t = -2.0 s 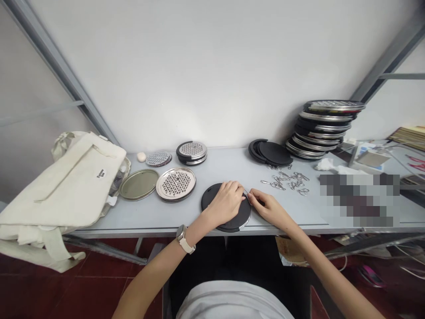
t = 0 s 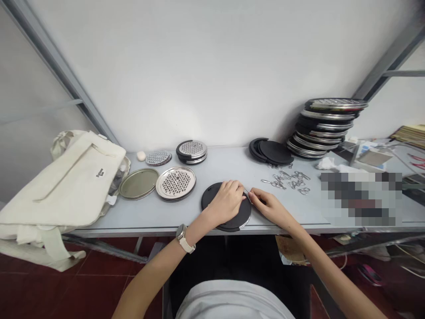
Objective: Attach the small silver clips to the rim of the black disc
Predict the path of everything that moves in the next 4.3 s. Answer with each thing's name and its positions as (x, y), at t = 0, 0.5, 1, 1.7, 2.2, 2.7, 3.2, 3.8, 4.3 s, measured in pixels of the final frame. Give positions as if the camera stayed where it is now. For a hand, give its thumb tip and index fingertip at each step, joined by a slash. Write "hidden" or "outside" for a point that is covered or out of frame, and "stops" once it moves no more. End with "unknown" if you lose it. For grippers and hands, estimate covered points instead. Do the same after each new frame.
left hand: (245, 197)/(246, 194) (246, 197)/(246, 194) (245, 197)/(247, 194) (246, 196)/(248, 194) (246, 196)/(247, 194) (245, 197)/(248, 194) (236, 193)/(246, 193) (245, 198)/(248, 192) (246, 197)/(247, 191)

